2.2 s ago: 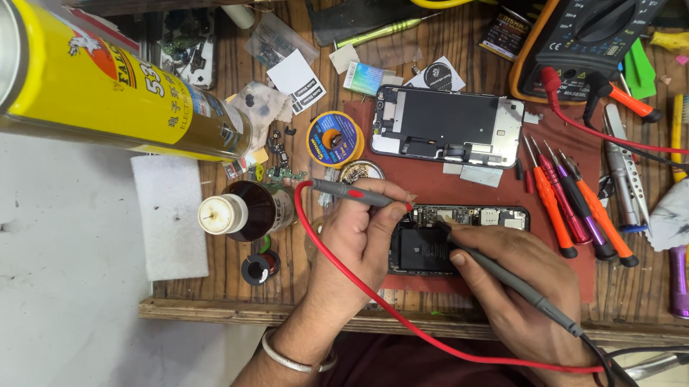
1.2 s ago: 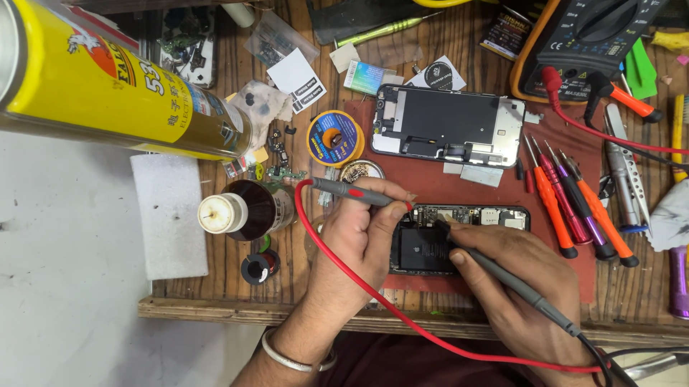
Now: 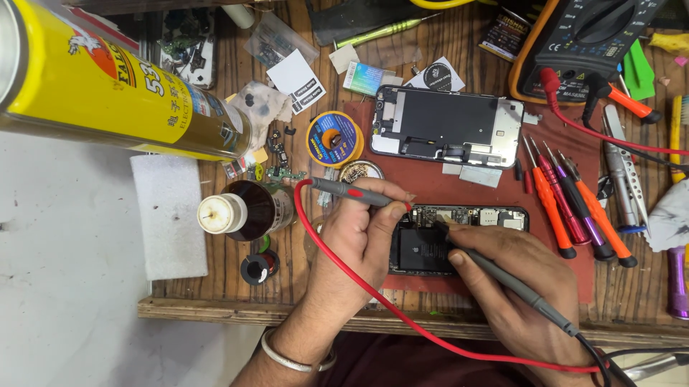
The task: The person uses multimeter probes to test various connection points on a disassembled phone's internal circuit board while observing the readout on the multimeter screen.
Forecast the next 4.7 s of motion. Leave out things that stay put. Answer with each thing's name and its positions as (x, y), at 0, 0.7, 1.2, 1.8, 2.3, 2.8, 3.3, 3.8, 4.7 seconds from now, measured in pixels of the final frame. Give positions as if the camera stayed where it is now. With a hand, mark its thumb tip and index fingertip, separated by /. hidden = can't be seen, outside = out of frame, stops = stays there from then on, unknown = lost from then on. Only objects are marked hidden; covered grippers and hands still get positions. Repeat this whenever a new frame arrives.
grey multimeter probe with black lead: (509, 281) (511, 281) (508, 281) (508, 281) (611, 279) (608, 277) (604, 284) (556, 295) (564, 278)
right hand: (455, 257)/(456, 232) (457, 258)/(457, 232) (455, 257)/(456, 232) (456, 258)/(456, 234) (542, 242)/(539, 235) (537, 240)/(534, 235) (535, 244)/(541, 229) (486, 262)/(492, 242) (491, 257)/(497, 235)

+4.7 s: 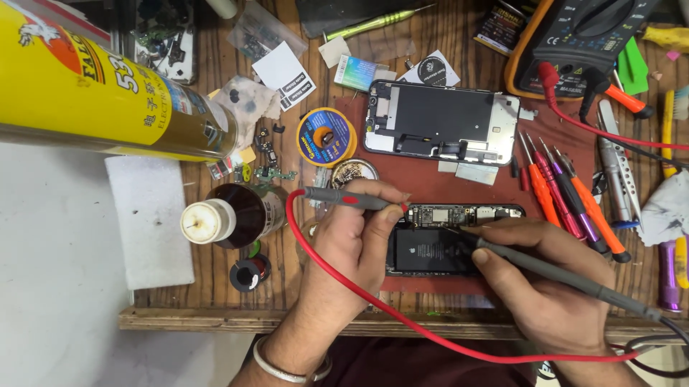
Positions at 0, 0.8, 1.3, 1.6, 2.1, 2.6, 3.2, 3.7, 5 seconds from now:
grey multimeter probe with black lead: (560, 275) (578, 272) (577, 275) (584, 278) (498, 313) (486, 319) (602, 268) (572, 272) (571, 271)
right hand: (486, 256)/(492, 234) (507, 250)/(516, 231) (506, 255)/(511, 236) (509, 253)/(514, 237) (472, 288)/(457, 245) (480, 291)/(454, 248) (524, 245)/(519, 218) (501, 247)/(506, 227) (499, 245)/(505, 223)

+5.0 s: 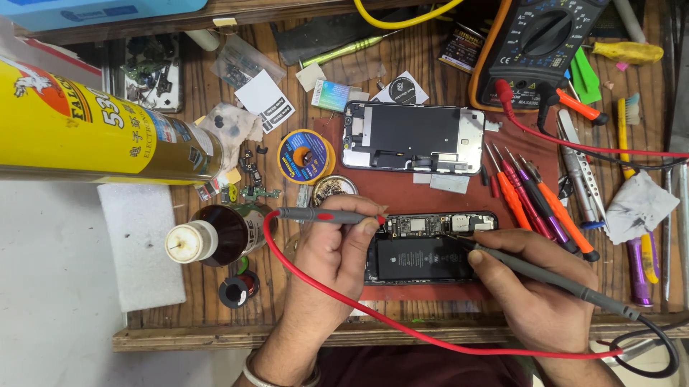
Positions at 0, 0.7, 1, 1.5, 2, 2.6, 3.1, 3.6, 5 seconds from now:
grey multimeter probe with black lead: (547, 277) (544, 277) (543, 272) (533, 271) (535, 272) (550, 275) (548, 275) (547, 275) (542, 273)

